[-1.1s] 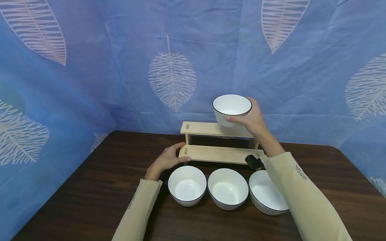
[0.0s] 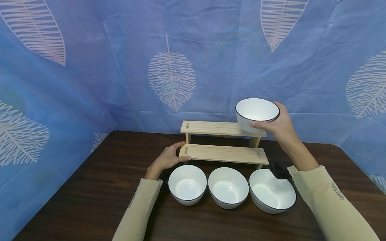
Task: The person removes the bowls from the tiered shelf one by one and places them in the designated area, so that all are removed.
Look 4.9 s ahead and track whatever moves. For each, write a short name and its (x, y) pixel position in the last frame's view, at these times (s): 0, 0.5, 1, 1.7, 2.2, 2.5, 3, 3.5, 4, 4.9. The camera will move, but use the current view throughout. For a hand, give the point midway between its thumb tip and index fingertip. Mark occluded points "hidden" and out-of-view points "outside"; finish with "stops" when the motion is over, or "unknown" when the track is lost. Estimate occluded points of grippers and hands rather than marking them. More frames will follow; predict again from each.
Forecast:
white bowl with dark rim: (256, 114) (269, 118) (278, 123) (288, 133) (293, 137) (295, 141) (298, 149) (302, 155) (306, 160) (310, 174)
right hand: (267, 111) (280, 115) (288, 121) (298, 130) (304, 135) (307, 138) (312, 146) (314, 152) (315, 158) (325, 168)

